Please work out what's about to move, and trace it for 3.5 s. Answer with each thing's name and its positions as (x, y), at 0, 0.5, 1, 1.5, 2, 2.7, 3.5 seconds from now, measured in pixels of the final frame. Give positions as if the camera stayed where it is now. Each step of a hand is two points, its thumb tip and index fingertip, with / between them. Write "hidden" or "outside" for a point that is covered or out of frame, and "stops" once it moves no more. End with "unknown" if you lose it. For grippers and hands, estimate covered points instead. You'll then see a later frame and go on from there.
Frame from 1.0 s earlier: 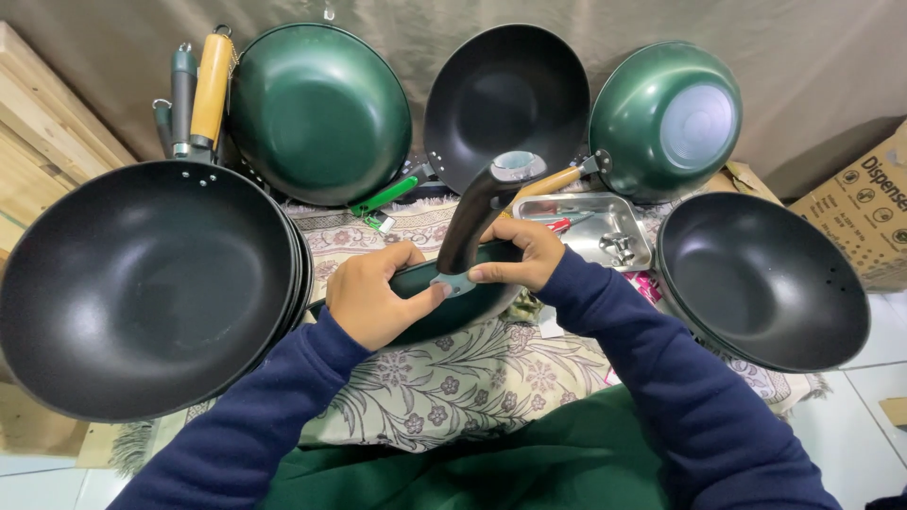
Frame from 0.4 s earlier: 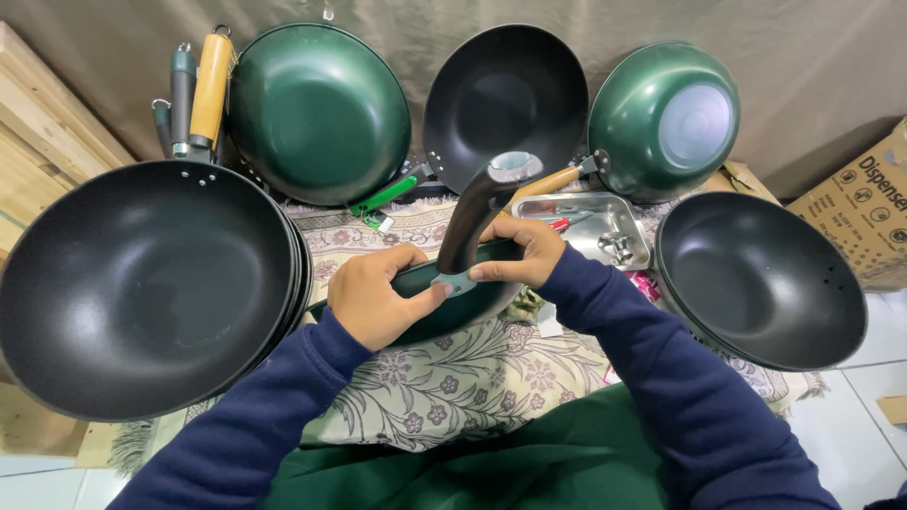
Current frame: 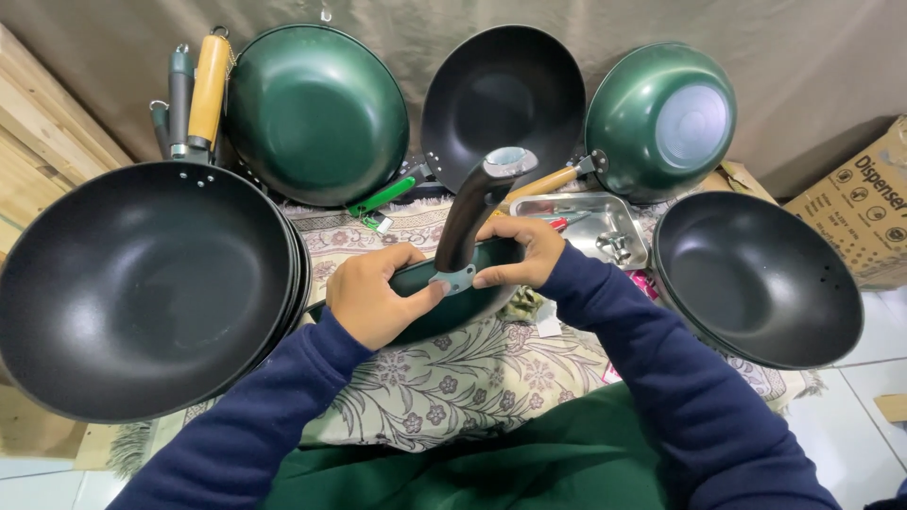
small green pan with dark handle: (431, 292) (438, 280) (431, 260) (430, 257) (429, 260) stops
left hand: (443, 281)/(424, 277) (438, 275)/(417, 268) (418, 255)/(400, 256) (416, 254)/(396, 256) (414, 255)/(394, 258) (415, 261)/(395, 263) (425, 261)/(402, 265)
right hand: (474, 284)/(476, 244) (495, 236)/(497, 197) (592, 313)/(588, 303) (580, 311)/(582, 306) (594, 303)/(588, 301) (590, 297)/(590, 299) (557, 245)/(561, 239)

